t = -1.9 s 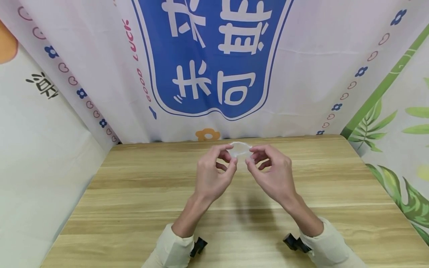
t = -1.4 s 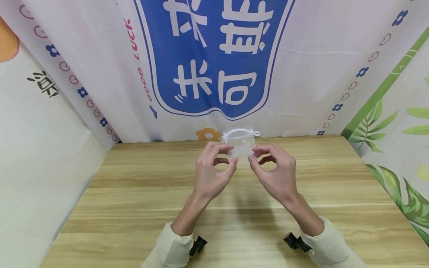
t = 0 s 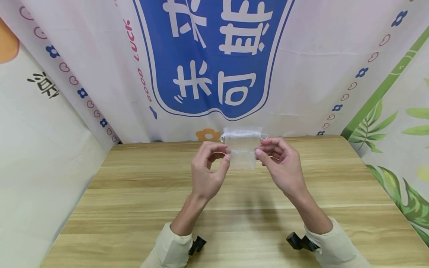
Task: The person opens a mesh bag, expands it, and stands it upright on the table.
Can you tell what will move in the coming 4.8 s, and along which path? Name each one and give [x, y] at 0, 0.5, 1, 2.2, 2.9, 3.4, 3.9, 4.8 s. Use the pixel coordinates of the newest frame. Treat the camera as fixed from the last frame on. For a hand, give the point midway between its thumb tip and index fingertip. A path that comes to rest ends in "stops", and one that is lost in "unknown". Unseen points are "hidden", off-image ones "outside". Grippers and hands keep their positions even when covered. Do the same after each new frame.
small white mesh drawstring bag: [242, 148] [241, 148] [234, 146] [237, 145] [240, 144] [238, 145] [242, 154] [241, 162]
left hand: [222, 152] [218, 146] [212, 143] [217, 145] [218, 146] [214, 145] [220, 148] [220, 158]
right hand: [253, 148] [252, 149] [245, 159] [250, 156] [254, 150] [250, 158] [249, 158] [253, 160]

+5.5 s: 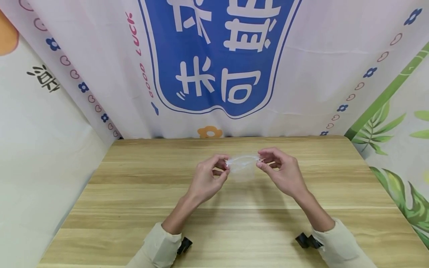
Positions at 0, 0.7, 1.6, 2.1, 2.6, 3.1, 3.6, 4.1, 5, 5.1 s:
small white mesh drawstring bag: [243, 167] [241, 174] [240, 177] [240, 176] [239, 177] [239, 179] [242, 177] [236, 176] [237, 179] [238, 180]
left hand: [224, 166] [224, 168] [225, 167] [228, 167] [227, 172] [227, 174] [227, 181] [224, 171] stops
right hand: [251, 158] [247, 166] [244, 168] [240, 168] [241, 172] [238, 177] [238, 172] [238, 182] [242, 176] [243, 178]

